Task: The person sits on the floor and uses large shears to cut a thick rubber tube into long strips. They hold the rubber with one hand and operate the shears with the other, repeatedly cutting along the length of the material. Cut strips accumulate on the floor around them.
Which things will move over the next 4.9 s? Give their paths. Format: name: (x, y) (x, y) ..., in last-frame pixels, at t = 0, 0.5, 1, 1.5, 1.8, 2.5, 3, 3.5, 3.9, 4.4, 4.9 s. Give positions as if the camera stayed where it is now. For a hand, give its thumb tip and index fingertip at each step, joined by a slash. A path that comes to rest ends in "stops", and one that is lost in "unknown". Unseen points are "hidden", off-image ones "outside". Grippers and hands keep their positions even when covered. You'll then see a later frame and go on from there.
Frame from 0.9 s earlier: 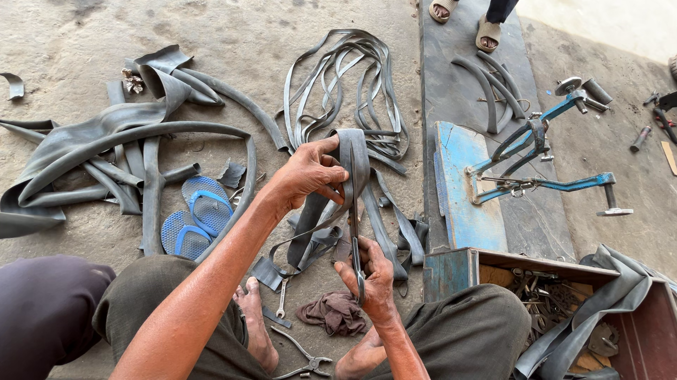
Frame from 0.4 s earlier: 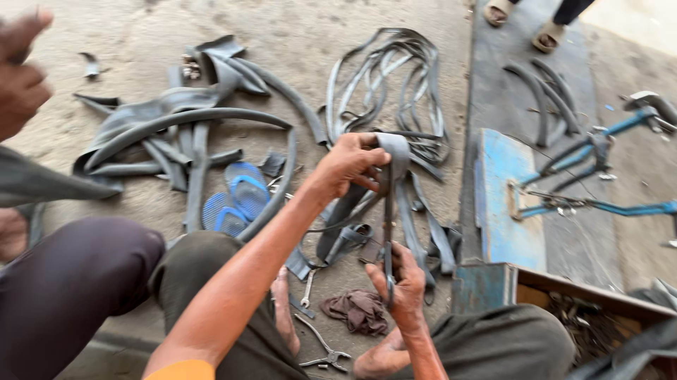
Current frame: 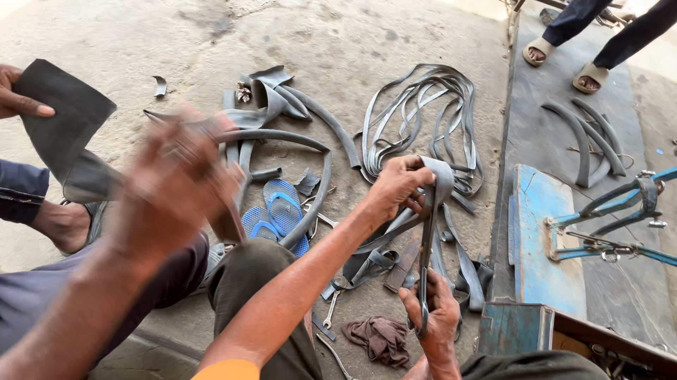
large metal shears: (426, 264) (433, 256) (436, 266) (431, 283) (433, 279) (431, 278) (425, 279) (427, 272) (427, 273) (417, 278) (423, 272)
wide grey rubber strip: (438, 182) (450, 173) (456, 173) (448, 181) (451, 195) (447, 199) (438, 197) (439, 198) (439, 197) (425, 188) (435, 196)
left hand: (431, 177)/(434, 172) (445, 175)/(448, 169) (449, 175)/(458, 160) (445, 199)/(455, 167) (443, 212)/(448, 176) (439, 213)/(441, 177) (434, 202)/(441, 188) (435, 217)/(445, 192) (432, 218)/(443, 190) (421, 195)/(430, 178) (428, 213)/(438, 189)
right hand: (403, 293)/(421, 271) (410, 287)/(428, 266) (411, 292)/(426, 270) (407, 309)/(425, 283) (408, 309)/(427, 280) (406, 305)/(425, 281) (402, 308)/(422, 286) (403, 302)/(422, 278) (402, 302)/(420, 280) (396, 308)/(415, 285) (399, 303)/(418, 278)

